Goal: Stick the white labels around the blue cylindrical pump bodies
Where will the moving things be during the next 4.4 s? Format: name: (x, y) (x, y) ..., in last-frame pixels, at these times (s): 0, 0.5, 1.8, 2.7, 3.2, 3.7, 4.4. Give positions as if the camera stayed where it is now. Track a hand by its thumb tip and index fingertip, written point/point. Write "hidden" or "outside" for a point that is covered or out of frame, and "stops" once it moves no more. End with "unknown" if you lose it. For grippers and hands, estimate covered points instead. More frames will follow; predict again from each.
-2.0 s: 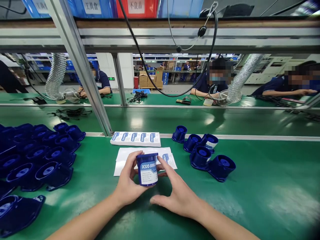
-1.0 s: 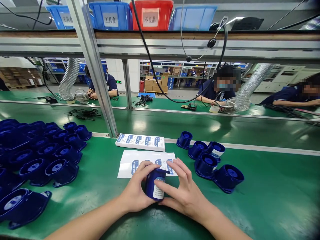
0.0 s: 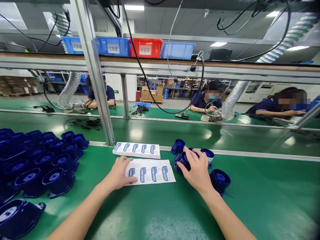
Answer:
blue cylindrical pump body: (18, 219) (18, 219) (18, 219) (18, 219) (18, 219) (89, 207) (158, 194)
white backing sheet with labels: (147, 175) (155, 185) (166, 194) (145, 168) stops
white and blue product label: (134, 174) (138, 180) (150, 189) (162, 149) (160, 150) (158, 152) (167, 152)
left hand: (136, 179)/(134, 160) (136, 186)/(137, 176) (147, 179)/(149, 185) (131, 161)/(130, 162) (88, 184)/(90, 168) (84, 222)/(89, 200) (164, 204)/(156, 173)
right hand: (180, 161)/(184, 146) (167, 173)/(161, 166) (158, 183)/(154, 181) (161, 178)/(165, 156) unknown

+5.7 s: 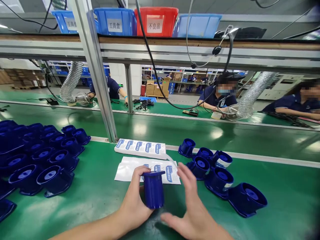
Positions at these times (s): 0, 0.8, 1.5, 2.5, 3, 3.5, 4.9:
white and blue product label: (172, 161) (170, 191) (169, 194) stops
right hand: (165, 208)/(176, 170) (177, 191)/(180, 201) (177, 194)/(180, 203) stops

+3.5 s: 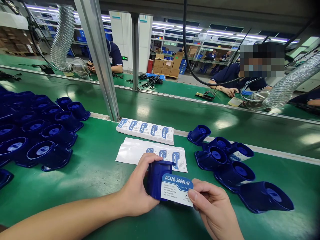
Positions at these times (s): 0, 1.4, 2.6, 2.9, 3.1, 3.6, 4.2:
left hand: (163, 193)/(163, 160) (164, 194)/(163, 161) (165, 194)/(164, 161) (165, 194)/(164, 162) (166, 195)/(163, 161) (166, 194)/(164, 161) (171, 202)/(159, 165)

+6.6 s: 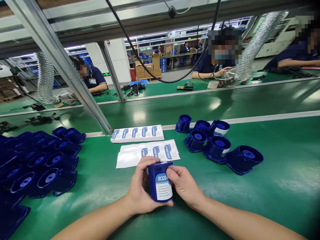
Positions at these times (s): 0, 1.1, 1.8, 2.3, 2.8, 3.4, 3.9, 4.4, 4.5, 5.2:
blue cylindrical pump body: (161, 181) (157, 177) (159, 180) (156, 176) (159, 179) (156, 176) (160, 181) (161, 179) (160, 179) (157, 178)
white and blue product label: (163, 186) (162, 180) (164, 184) (161, 179) (164, 183) (159, 179) (164, 187) (165, 185) (165, 184) (158, 182)
left hand: (175, 212)/(155, 163) (167, 189)/(159, 161) (169, 192)/(161, 163) (167, 190)/(156, 158) (165, 187)/(162, 163) (167, 194)/(152, 157) (170, 199)/(159, 165) (163, 186)/(164, 165) (163, 188)/(163, 166) (142, 172)/(142, 151)
right hand: (164, 170)/(160, 180) (158, 188)/(153, 176) (158, 176)/(156, 169) (154, 213)/(152, 166) (158, 179)/(155, 167) (159, 212)/(156, 164) (165, 179)/(158, 167) (158, 190)/(156, 165) (159, 196)/(156, 164) (164, 191)/(162, 157)

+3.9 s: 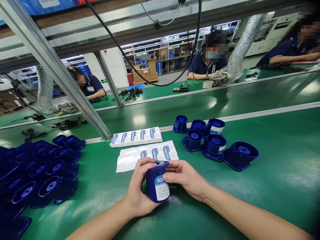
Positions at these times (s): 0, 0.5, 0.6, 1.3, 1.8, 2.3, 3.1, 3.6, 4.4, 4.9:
blue cylindrical pump body: (158, 182) (159, 180) (159, 180) (156, 179) (153, 176) (155, 178) (157, 173) (158, 173) (152, 174) (152, 180)
white and blue product label: (162, 187) (163, 185) (163, 185) (156, 182) (153, 181) (155, 182) (155, 175) (156, 175) (150, 178) (151, 184)
left hand: (169, 199)/(156, 166) (162, 187)/(162, 166) (162, 189)/(160, 166) (140, 174)/(140, 153) (144, 170)/(146, 156) (152, 168)/(147, 158) (169, 195)/(146, 154) (153, 178)/(146, 157) (144, 161)/(148, 150) (151, 170)/(150, 161)
right hand: (162, 179)/(156, 168) (157, 191)/(154, 166) (158, 197)/(154, 166) (164, 192)/(159, 158) (165, 186)/(157, 156) (165, 188)/(158, 155) (167, 183)/(161, 150) (166, 186)/(163, 150) (164, 183)/(156, 155) (168, 188)/(154, 160)

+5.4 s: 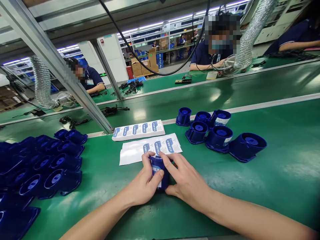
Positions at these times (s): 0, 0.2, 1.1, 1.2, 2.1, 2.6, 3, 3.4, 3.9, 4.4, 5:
blue cylindrical pump body: (159, 173) (159, 173) (159, 175) (159, 175) (158, 170) (157, 170) (158, 173) (156, 167) (162, 179) (162, 188) (151, 161)
white and blue product label: (157, 177) (157, 176) (156, 178) (156, 178) (157, 174) (156, 175) (156, 177) (156, 171) (163, 183) (164, 192) (152, 166)
left hand: (161, 168)/(156, 156) (163, 173)/(156, 154) (161, 170)/(158, 162) (162, 171)/(158, 162) (163, 179)/(158, 155) (166, 181)/(154, 154) (168, 188)/(157, 156) (167, 181)/(149, 149) (168, 195)/(160, 155) (166, 207)/(174, 171) (160, 172)/(143, 147)
right hand: (174, 182)/(158, 154) (174, 181)/(158, 154) (175, 183)/(158, 156) (174, 183)/(158, 155) (168, 170)/(155, 167) (173, 174)/(161, 166) (177, 192)/(164, 183) (171, 187)/(166, 169) (168, 174)/(162, 171) (174, 187)/(156, 196) (176, 177)/(168, 160)

